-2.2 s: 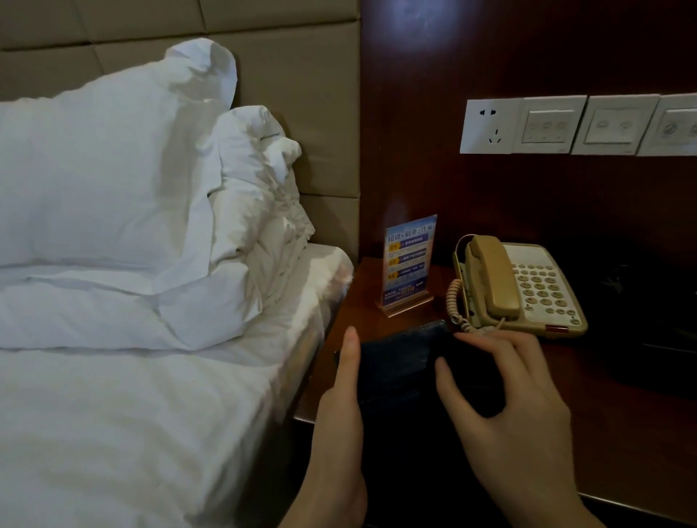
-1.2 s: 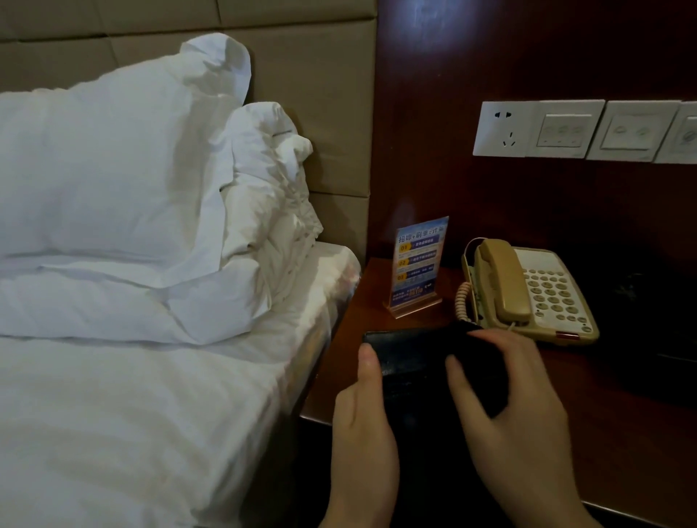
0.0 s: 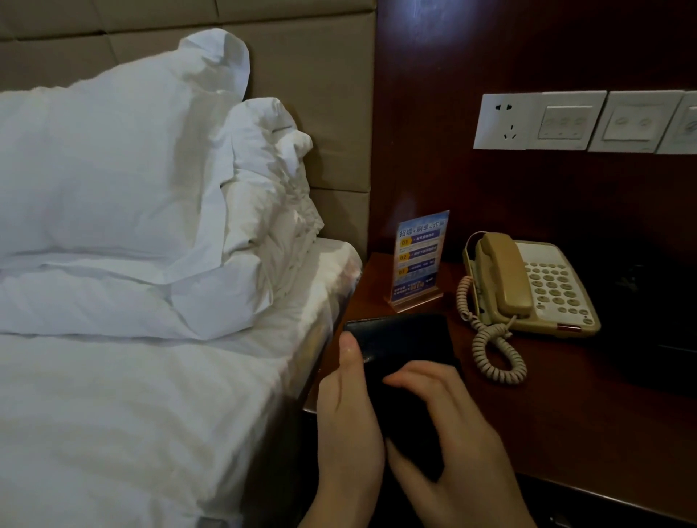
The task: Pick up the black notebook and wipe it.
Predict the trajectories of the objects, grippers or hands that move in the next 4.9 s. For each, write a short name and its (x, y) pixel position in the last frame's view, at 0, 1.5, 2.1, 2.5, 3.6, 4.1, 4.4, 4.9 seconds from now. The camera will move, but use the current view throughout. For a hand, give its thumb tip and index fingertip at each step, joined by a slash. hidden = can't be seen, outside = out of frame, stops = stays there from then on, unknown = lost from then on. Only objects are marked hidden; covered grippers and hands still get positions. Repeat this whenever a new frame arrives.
black leather notebook: (401, 397) hidden (412, 386) (400, 368) (397, 390) (400, 387) (402, 384) (406, 380)
black wiping cloth: (412, 425) (465, 379) (428, 395) (407, 427) (450, 398) (494, 366) (419, 415) (443, 389)
right hand: (378, 437)/(379, 378) (422, 376)/(432, 336) (405, 402)/(402, 355) (387, 440)/(377, 389) (406, 400)/(416, 363) (461, 353)/(473, 333) (389, 430)/(387, 381) (415, 396)/(419, 359)

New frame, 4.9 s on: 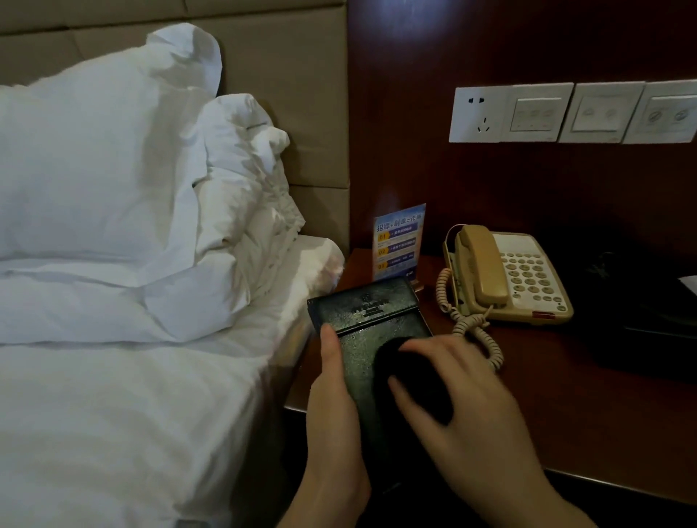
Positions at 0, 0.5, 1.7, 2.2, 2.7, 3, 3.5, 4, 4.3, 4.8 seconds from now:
black leather notebook: (381, 372) (375, 362) hidden (374, 332) (401, 343) (400, 351) (402, 392) (413, 409) (419, 381) (416, 387)
black wiping cloth: (417, 379) (434, 365) (446, 349) (451, 349) (480, 342) (422, 379) (426, 359) (410, 344) (472, 327) (494, 326)
left hand: (329, 316)/(382, 328) (315, 321)/(375, 330) unknown
right hand: (390, 387)/(393, 351) (403, 372)/(411, 331) (417, 354)/(431, 304) (429, 354)/(438, 309) (458, 340)/(466, 300) (398, 400)/(395, 342) (389, 366)/(397, 318) (384, 372)/(383, 318) (446, 335)/(462, 286) (473, 307)/(473, 299)

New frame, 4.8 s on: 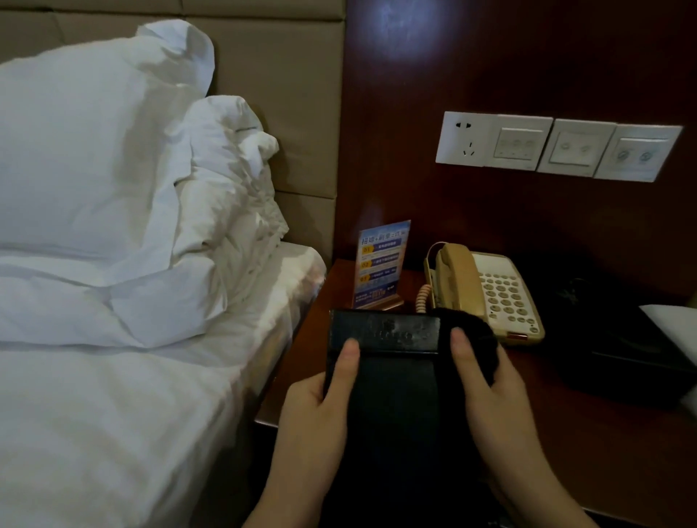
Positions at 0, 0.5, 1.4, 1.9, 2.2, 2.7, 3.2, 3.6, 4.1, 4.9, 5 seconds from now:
black leather notebook: (394, 405) (403, 409) (390, 370) (350, 369) (385, 383) (407, 350) (436, 421) (426, 421) (412, 402) (425, 417) (414, 411)
black wiping cloth: (473, 346) (486, 357) (492, 362) (462, 407) (509, 368) (519, 345) (508, 357) (497, 339) (488, 349) (501, 339) (482, 345)
left hand: (356, 339)/(368, 407) (374, 346)/(379, 408) (399, 368)/(373, 351) (374, 370)/(347, 347) (415, 393)/(389, 373) (372, 356)/(342, 336) (412, 458)/(402, 439) (417, 394)/(428, 409) (398, 376)/(411, 380) (409, 388)/(423, 399) (396, 377)/(410, 389)
right hand: (454, 326)/(454, 318) (461, 330)/(456, 327) (511, 343)/(491, 340) (411, 349)/(426, 351) (505, 342)/(509, 339) (491, 322)/(486, 320) (477, 352)/(464, 349) (503, 319)/(491, 310) (475, 338)/(466, 321) (486, 328)/(481, 311) (465, 336)/(452, 320)

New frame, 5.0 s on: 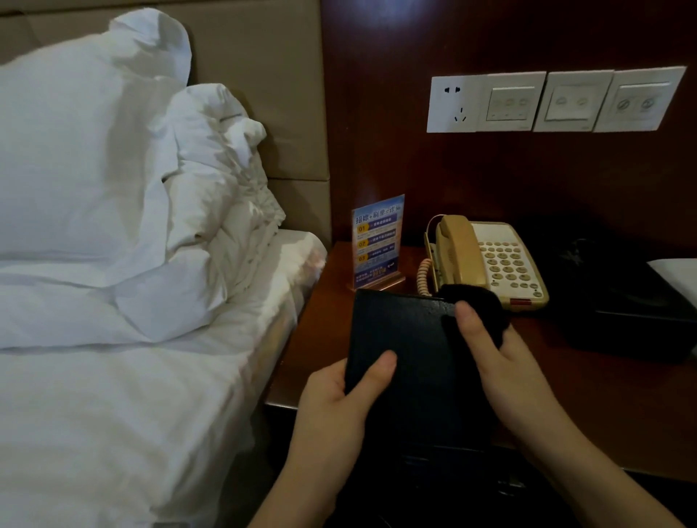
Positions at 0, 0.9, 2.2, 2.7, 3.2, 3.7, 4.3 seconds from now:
black leather notebook: (414, 381) (361, 357) (383, 367) (378, 345) (333, 331) (346, 337) (336, 331)
black wiping cloth: (479, 312) (438, 348) (463, 335) (489, 327) (410, 362) (441, 346) (421, 369)
left hand: (393, 350)/(409, 361) (340, 325)/(353, 331) (370, 336)/(383, 340) (387, 345)/(421, 348) (359, 332)/(377, 331) (370, 335)/(378, 336) (356, 333)/(368, 333)
right hand: (460, 304)/(449, 290) (435, 343)/(421, 316) (447, 328)/(450, 303) (469, 319)/(482, 287) (394, 382)/(392, 337) (419, 348)/(420, 317) (389, 377)/(398, 355)

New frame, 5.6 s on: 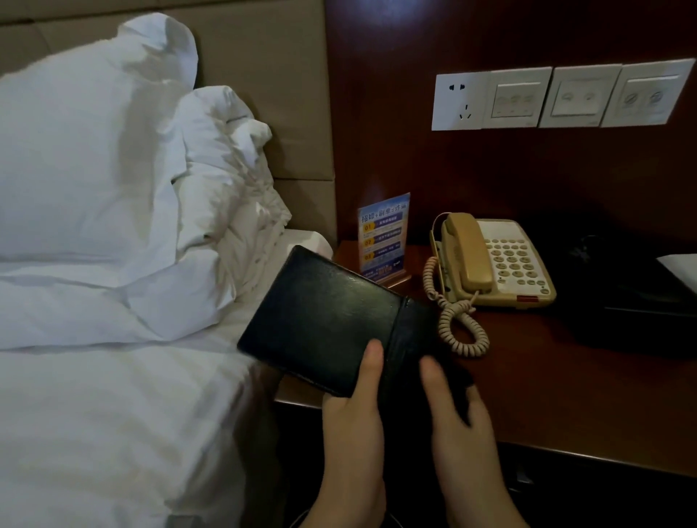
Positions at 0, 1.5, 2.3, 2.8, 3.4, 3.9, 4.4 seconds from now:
black leather notebook: (343, 332) (417, 385) (409, 383) (392, 359) (381, 351) (376, 370) (376, 352)
black wiping cloth: (452, 383) (446, 367) (429, 393) (474, 342) (444, 354) (484, 331) (452, 339)
left hand: (379, 342)/(376, 339) (360, 325)/(409, 355) (370, 333)/(405, 362) (380, 320)/(344, 287) (406, 343)/(314, 297) (325, 312)/(301, 323) (324, 327)/(305, 333)
right hand: (429, 343)/(452, 348) (444, 324)/(419, 324) (387, 393)/(377, 363) (457, 323)/(444, 311) (425, 338)/(412, 327) (479, 302)/(477, 294) (440, 315)/(437, 307)

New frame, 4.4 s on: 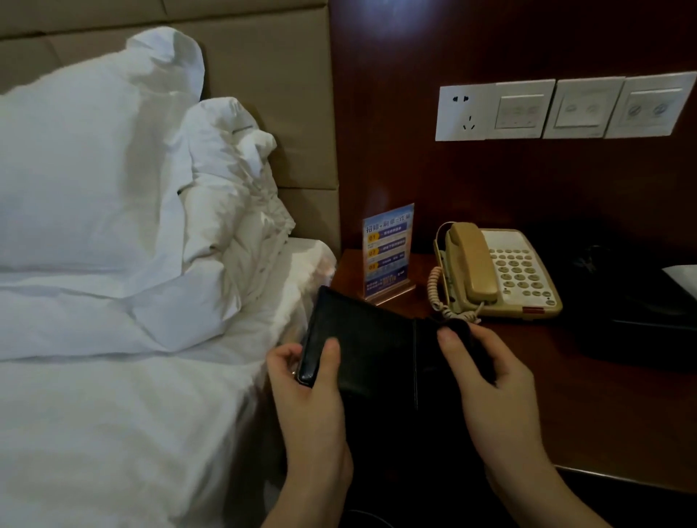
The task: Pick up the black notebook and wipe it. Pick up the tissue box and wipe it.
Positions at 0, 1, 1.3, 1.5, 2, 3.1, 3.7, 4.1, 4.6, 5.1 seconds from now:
black leather notebook: (381, 365) (365, 371) (400, 362) (400, 362) (400, 362) (400, 362) (400, 362) (400, 362) (400, 362) hidden
black wiping cloth: (460, 354) (485, 393) (528, 393) (590, 396) outside outside (681, 387) outside (561, 378) (448, 362)
black tissue box: (632, 296) (632, 296) (632, 296) (632, 296) (632, 296) (615, 388) (582, 389) (577, 427) (493, 384) (513, 394)
left hand: (330, 340)/(310, 346) (385, 393)/(417, 435) (429, 384)/(487, 453) (474, 372)/(515, 432) (657, 276)/(663, 272) (608, 472)/(630, 392) (569, 413)/(471, 435) (519, 421)/(446, 381) (422, 348)/(401, 318) (392, 344)/(386, 300)
right hand: (446, 330)/(444, 320) (460, 373)/(464, 354) (507, 370)/(506, 357) (567, 367)/(566, 362) outside (696, 351)/outside (644, 363)/(647, 343) (690, 368)/(683, 341) (542, 353)/(538, 331) (420, 363)/(407, 337)

